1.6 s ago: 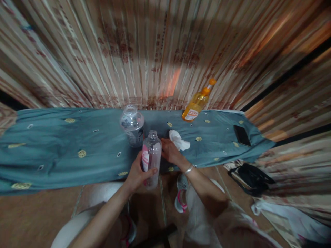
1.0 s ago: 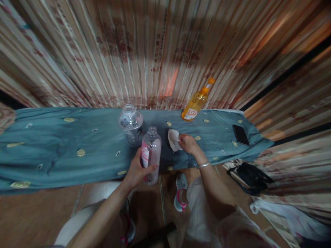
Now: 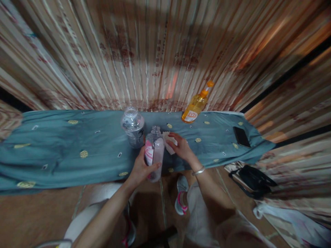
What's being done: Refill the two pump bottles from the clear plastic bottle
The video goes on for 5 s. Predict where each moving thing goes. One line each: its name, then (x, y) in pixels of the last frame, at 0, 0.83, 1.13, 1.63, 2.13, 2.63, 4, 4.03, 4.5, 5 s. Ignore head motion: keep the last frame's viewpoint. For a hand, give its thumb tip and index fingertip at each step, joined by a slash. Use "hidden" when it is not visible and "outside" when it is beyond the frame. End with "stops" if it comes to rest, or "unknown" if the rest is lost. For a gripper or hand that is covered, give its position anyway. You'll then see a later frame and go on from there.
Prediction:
small clear bottle with pink label: (154, 154) (172, 140) (188, 131) (191, 129) (182, 132) (182, 132) (184, 128) (184, 128) stops
large clear bottle with orange-striped label: (133, 127) (133, 127) (133, 127) (133, 127) (133, 125) (128, 119) (142, 122) (142, 123) (140, 123) (140, 127)
left hand: (161, 162)/(152, 147) (176, 155)/(158, 133) (154, 147)/(143, 138) (144, 139)/(128, 129) (143, 140)/(132, 134) (142, 139)/(126, 131) (136, 138)/(137, 133) (135, 138)/(137, 133) (126, 137)/(133, 133) (124, 138)/(129, 135)
right hand: (166, 142)/(166, 138) (169, 145)/(171, 139) (184, 131)/(185, 128) (186, 130)/(189, 128) (176, 135)/(181, 131) (175, 134)/(180, 130) (176, 132)/(181, 130) (176, 132)/(181, 130) (175, 132)/(179, 130) (174, 133)/(178, 129)

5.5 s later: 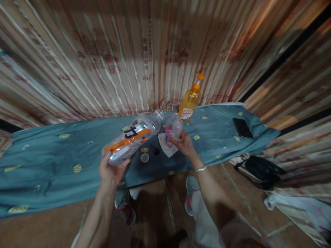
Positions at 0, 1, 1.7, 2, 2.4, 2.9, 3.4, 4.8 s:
small clear bottle with pink label: (174, 130) (176, 127) (178, 125) (175, 127) (172, 129) (170, 131) stops
large clear bottle with orange-striped label: (132, 138) (126, 138) (127, 140) (128, 139) (127, 138) (125, 136) (122, 134) hidden
left hand: (113, 149)/(116, 144) (99, 148)/(107, 141) (98, 149)/(106, 143) (101, 148)/(107, 143) (100, 147)/(106, 142) (96, 144)/(104, 140) (92, 139)/(100, 135) unknown
right hand: (167, 138)/(173, 133) (170, 136)/(177, 126) (173, 134)/(180, 124) (173, 137)/(176, 126) (171, 138)/(174, 126) stops

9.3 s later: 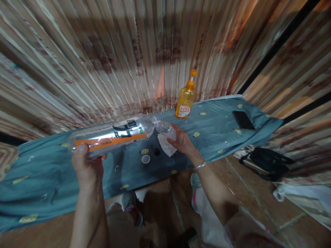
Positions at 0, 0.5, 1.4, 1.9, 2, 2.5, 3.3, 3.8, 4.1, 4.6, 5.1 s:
left hand: (88, 143)/(94, 143) (88, 144)/(94, 144) (88, 143)/(92, 143) (87, 144)/(91, 142) stops

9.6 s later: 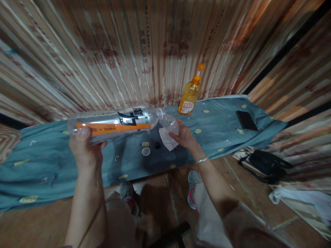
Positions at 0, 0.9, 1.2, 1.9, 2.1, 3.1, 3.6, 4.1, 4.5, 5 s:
left hand: (90, 128)/(90, 124) (92, 128)/(91, 124) (92, 127)/(92, 124) (92, 127)/(90, 124) (92, 127)/(91, 126) (93, 127)/(88, 130) stops

